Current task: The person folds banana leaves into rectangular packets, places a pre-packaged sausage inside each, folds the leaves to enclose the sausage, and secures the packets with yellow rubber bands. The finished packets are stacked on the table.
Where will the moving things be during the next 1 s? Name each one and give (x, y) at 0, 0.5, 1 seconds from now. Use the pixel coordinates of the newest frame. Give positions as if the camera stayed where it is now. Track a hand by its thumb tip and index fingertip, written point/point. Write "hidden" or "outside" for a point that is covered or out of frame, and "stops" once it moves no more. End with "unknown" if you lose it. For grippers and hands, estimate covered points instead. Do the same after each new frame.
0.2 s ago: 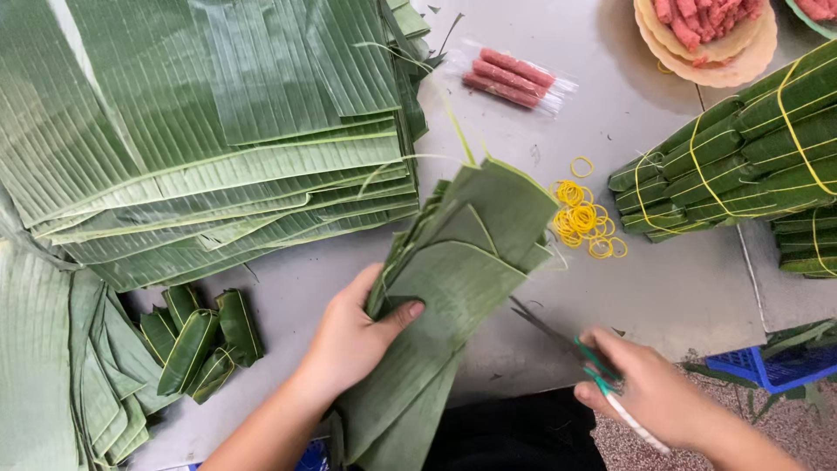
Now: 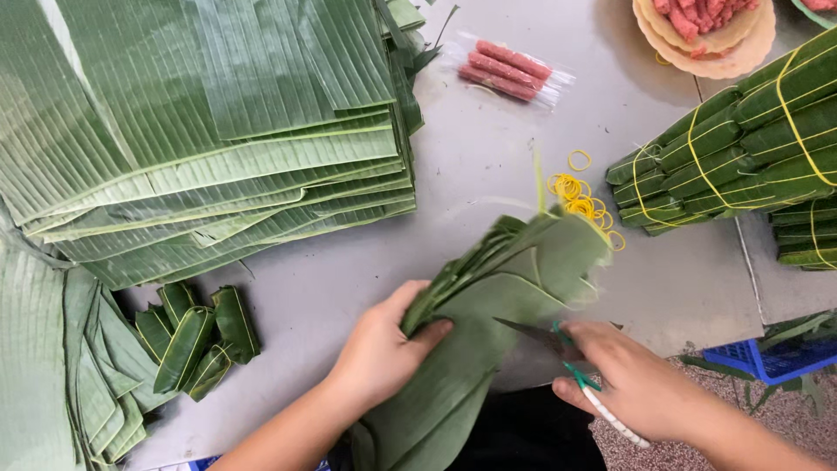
scissors with green and white handles: (573, 365) (574, 350) (578, 342)
left hand: (443, 325)/(437, 293) (464, 325)/(469, 306) (479, 333)/(482, 315)
right hand: (557, 383)/(566, 324) (554, 353)/(565, 325) (565, 347)/(576, 320)

